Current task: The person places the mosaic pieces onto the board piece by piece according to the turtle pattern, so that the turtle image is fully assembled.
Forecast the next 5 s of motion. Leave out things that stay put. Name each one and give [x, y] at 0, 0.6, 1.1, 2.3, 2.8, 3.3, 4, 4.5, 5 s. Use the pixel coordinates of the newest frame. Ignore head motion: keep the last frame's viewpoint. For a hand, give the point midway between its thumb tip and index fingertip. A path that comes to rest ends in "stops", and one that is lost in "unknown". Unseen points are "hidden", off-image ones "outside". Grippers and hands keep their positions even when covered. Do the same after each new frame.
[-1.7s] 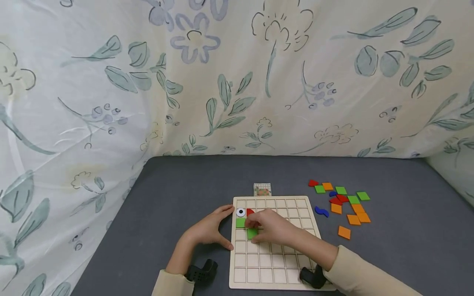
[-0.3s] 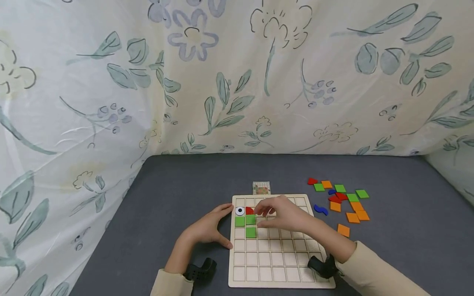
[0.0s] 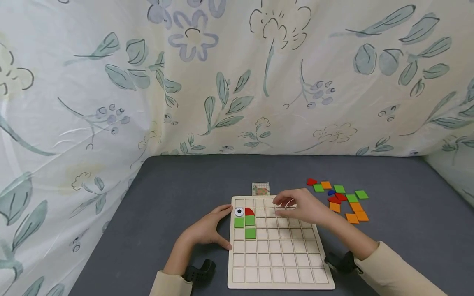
red quarter-circle tile: [312, 182] [311, 181] [311, 181] [310, 181] [303, 187] [277, 207] [252, 239] [251, 247] [252, 247]
right hand: [276, 211] [307, 190] [309, 183] [310, 183] [304, 190] [277, 209] [251, 243] [249, 249] [252, 249]

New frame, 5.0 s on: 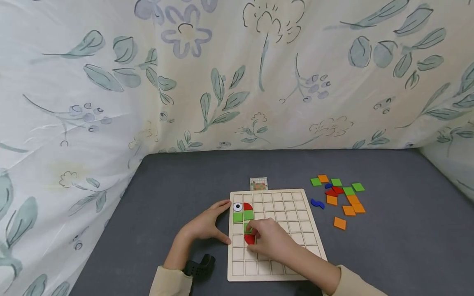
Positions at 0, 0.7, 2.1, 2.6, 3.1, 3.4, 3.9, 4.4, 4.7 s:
right hand: [249, 242] [250, 243] [328, 194] [344, 189] [339, 191] stops

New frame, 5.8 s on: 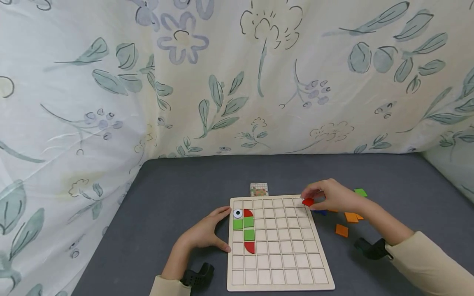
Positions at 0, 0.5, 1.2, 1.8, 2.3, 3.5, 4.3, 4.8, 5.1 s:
red quarter-circle tile: [308, 201] [273, 205] [261, 219] [261, 223] stops
right hand: [308, 205] [274, 209] [260, 223] [260, 228] [259, 226] [294, 214] [349, 216] stops

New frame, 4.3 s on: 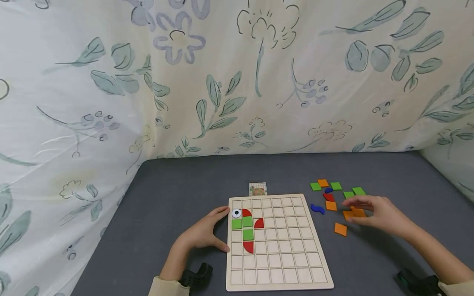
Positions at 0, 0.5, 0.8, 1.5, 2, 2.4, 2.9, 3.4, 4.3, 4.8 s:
orange square tile: [349, 215] [349, 215] [349, 215] [350, 215] [337, 215] [308, 217] [274, 223] [263, 234] [260, 233] [259, 233]
right hand: [347, 214] [348, 218] [347, 218] [348, 218] [334, 217] [306, 221] [271, 227] [258, 236] [254, 237] [264, 238]

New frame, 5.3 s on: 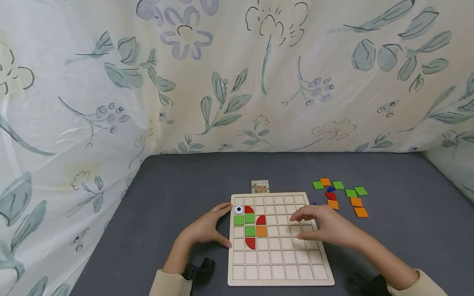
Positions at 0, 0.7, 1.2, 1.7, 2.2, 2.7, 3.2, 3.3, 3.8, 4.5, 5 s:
orange square tile: [343, 229] [343, 229] [343, 229] [343, 227] [343, 227] [344, 226] [340, 223] [335, 223] [294, 228] [266, 239] [263, 244]
right hand: [296, 231] [337, 224] [340, 225] [338, 228] [340, 228] [341, 227] [338, 224] [333, 224] [293, 231] [263, 243] [260, 247]

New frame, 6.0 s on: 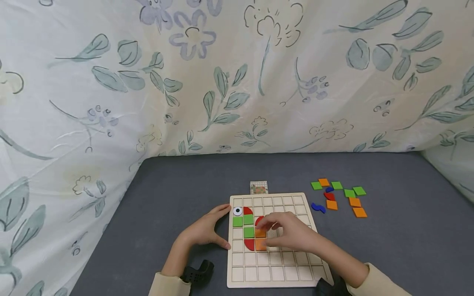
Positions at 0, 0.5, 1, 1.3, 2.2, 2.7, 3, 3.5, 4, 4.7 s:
green square tile: [350, 193] [350, 193] [350, 193] [349, 193] [349, 193] [348, 192] [347, 191] [347, 190] [312, 197] [275, 210]
right hand: [260, 239] [282, 224] [318, 209] [340, 196] [347, 193] [347, 192] [345, 190] [344, 190] [311, 200] [273, 213]

